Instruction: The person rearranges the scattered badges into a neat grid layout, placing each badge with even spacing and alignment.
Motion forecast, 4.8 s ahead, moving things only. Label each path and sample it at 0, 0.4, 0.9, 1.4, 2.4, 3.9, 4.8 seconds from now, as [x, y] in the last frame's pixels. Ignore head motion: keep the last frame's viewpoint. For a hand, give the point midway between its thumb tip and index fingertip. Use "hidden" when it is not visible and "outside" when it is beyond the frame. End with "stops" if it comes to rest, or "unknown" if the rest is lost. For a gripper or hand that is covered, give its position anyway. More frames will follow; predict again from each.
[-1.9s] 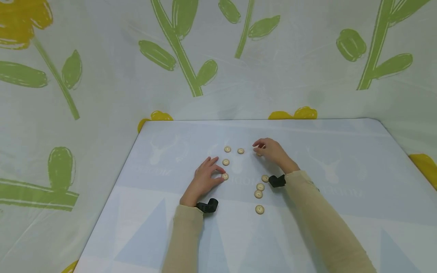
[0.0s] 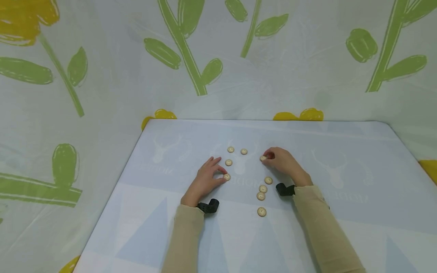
round gold badge: [264, 159] [265, 157] [266, 156] [263, 153] [254, 152] [244, 166] [244, 166]
right hand: [263, 160] [264, 158] [266, 157] [262, 153] [253, 153] [243, 167] [244, 167]

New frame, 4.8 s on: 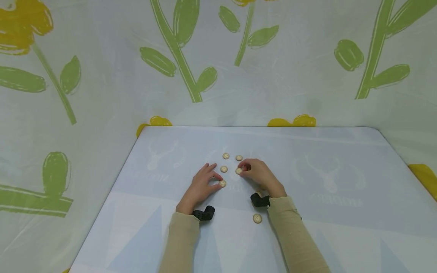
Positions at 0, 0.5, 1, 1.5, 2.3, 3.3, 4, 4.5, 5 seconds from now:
right hand: [238, 172] [239, 173] [239, 172] [239, 171] [254, 155] [259, 160] [262, 182] [263, 187] [262, 187]

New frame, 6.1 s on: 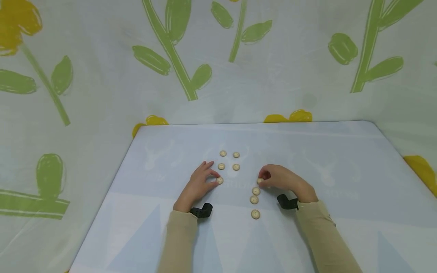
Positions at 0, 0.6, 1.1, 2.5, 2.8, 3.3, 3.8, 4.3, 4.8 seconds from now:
round gold badge: [260, 181] [260, 178] [256, 175] [243, 175] [243, 175] [237, 179] stops
right hand: [259, 182] [258, 180] [255, 178] [241, 177] [241, 178] [235, 182] stops

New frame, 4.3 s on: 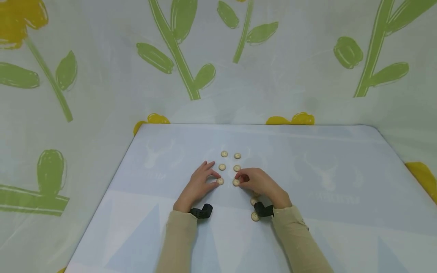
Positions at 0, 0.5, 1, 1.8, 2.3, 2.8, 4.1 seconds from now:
right hand: [237, 184] [236, 184] [241, 179] [249, 175] [249, 182] [253, 191] [256, 196]

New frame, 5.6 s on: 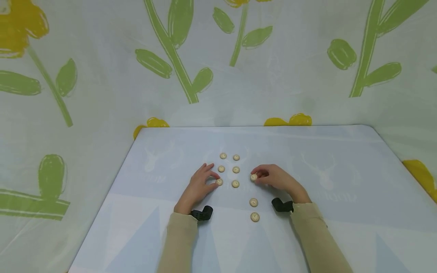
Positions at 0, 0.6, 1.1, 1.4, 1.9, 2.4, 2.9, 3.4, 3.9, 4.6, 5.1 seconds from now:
round gold badge: [254, 177] [250, 169] [249, 163] [249, 160] stops
right hand: [252, 179] [249, 170] [248, 164] [248, 161] [247, 160] [249, 159] [250, 160] [250, 160] [250, 159] [252, 156] [259, 160]

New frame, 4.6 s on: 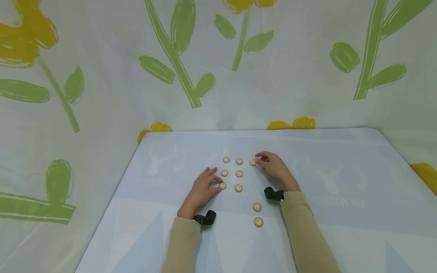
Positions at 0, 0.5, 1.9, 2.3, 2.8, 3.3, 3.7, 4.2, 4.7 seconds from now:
right hand: [255, 160] [262, 164] [257, 199] [259, 203] [256, 208] [256, 209] [254, 206] stops

